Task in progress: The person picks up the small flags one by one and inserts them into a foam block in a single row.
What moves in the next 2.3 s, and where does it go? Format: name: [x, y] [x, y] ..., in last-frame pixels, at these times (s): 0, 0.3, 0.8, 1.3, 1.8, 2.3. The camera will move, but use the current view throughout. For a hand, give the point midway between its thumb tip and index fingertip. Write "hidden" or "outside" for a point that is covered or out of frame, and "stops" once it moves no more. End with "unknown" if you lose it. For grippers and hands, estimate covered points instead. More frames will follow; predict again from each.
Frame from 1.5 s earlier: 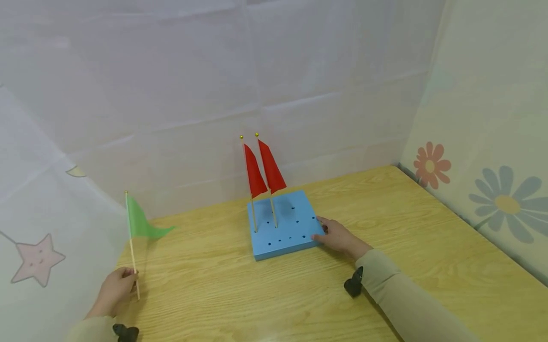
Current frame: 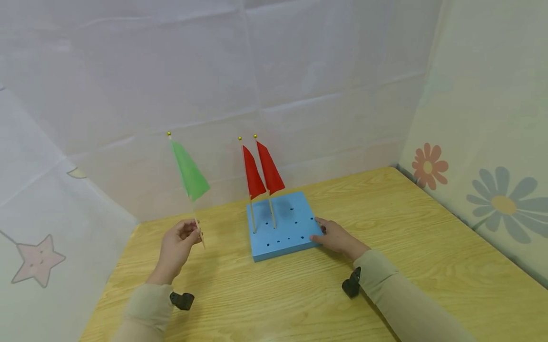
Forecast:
small green flag on a wooden stick: [190, 182] [207, 174] [229, 167] [252, 163] [276, 166] hidden
left hand: [203, 226] [220, 220] [241, 215] [263, 208] [282, 208] unknown

